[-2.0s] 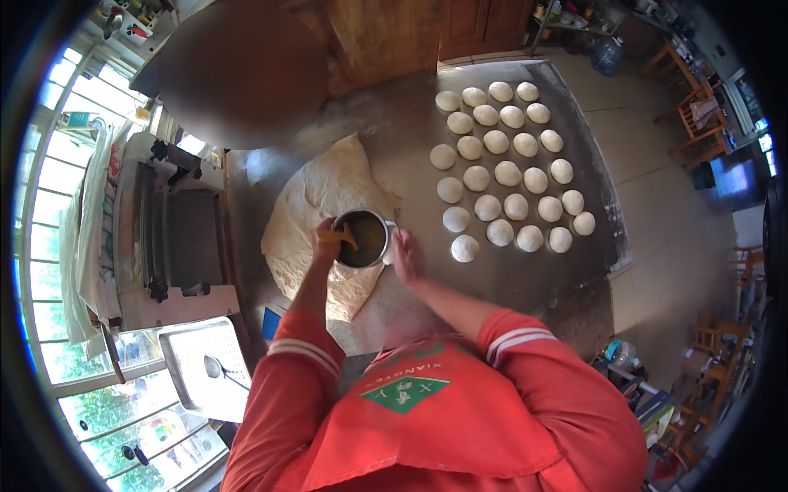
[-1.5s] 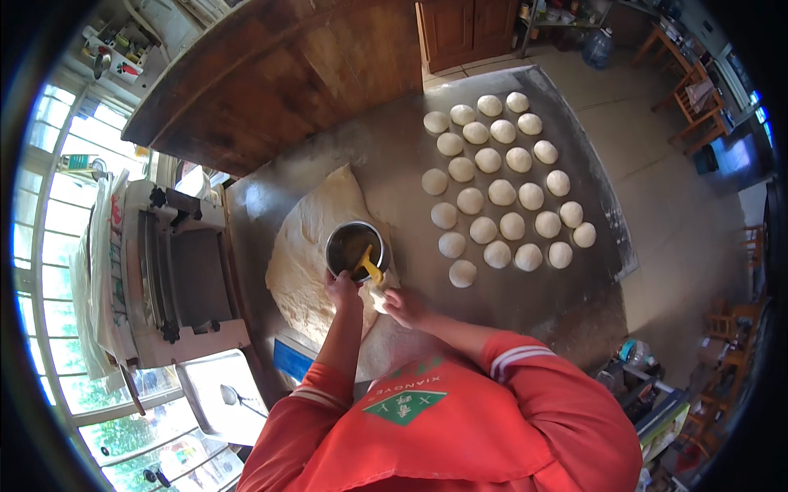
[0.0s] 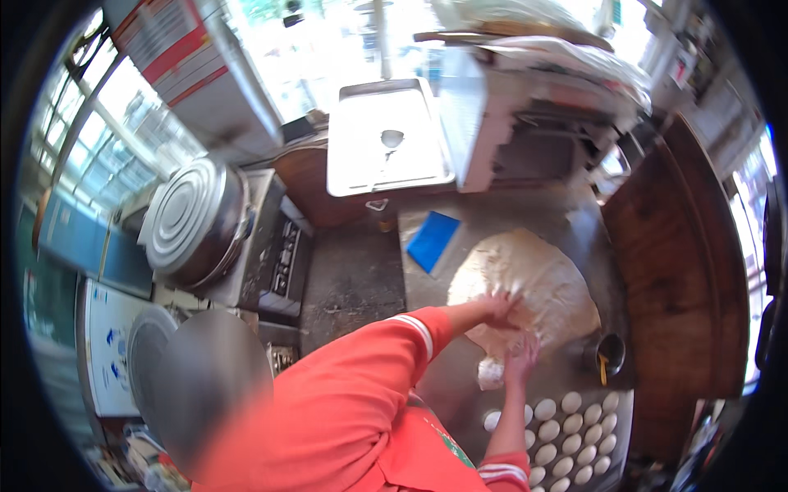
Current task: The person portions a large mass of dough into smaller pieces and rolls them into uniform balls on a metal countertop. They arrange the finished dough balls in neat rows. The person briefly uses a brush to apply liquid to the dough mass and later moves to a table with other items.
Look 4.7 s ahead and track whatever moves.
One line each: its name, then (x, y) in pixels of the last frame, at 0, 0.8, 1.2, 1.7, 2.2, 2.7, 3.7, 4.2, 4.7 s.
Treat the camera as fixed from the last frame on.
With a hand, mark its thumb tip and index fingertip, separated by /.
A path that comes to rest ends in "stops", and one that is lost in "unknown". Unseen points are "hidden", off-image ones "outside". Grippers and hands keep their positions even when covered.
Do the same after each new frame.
metal spatula: (388, 150) (388, 150) (387, 150) (428, 153) hidden hidden hidden hidden hidden
left hand: (511, 328)/(521, 298) (261, 296)/(259, 291) (264, 322)/(263, 320) (290, 367)/(292, 372) (289, 332)/(290, 335) (391, 489)/(399, 489) outside unknown
right hand: (508, 353)/(527, 339) (335, 303)/(338, 298) (384, 180)/(400, 170) (440, 183)/(446, 168) (278, 199)/(275, 190) (290, 360)/(289, 358) outside outside unknown

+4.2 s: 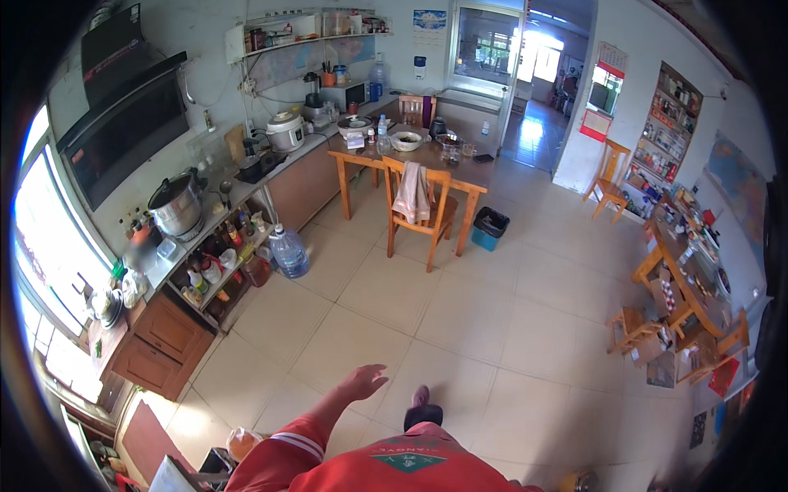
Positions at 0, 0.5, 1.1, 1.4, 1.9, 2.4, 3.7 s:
dark gooseneck kettle: (437, 128) (437, 128) (437, 128) (437, 128) (437, 128) (437, 128) (400, 97)
left hand: (384, 380)/(380, 370) (289, 379)/(286, 384) (310, 220)/(307, 224) (364, 151)/(367, 154) (416, 115)/(417, 119) (435, 126)/(440, 122) (388, 97)/(391, 95)
right hand: (492, 470)/(496, 476) (436, 276)/(441, 280) (378, 178)/(377, 182) (390, 152)/(390, 154) (399, 163)/(400, 165) stops

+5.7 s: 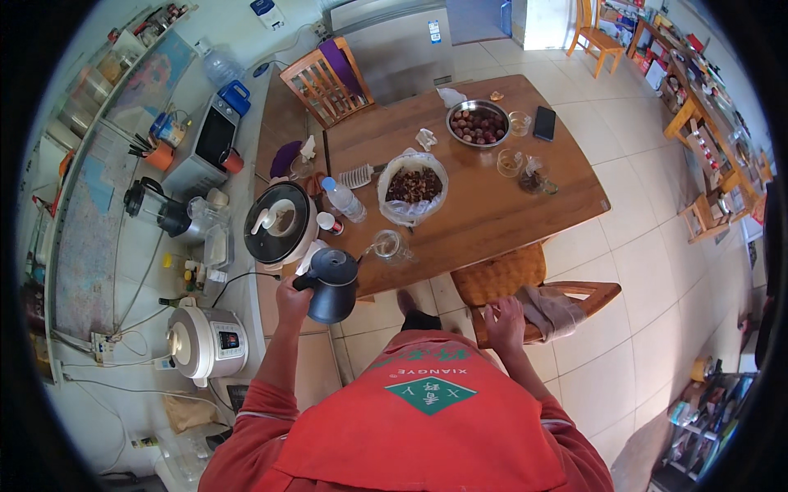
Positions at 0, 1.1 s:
dark gooseneck kettle: (330, 284) (347, 294)
left hand: (309, 291)/(306, 282) (332, 317)/(325, 307)
right hand: (489, 309)/(494, 306) (407, 258)/(412, 264)

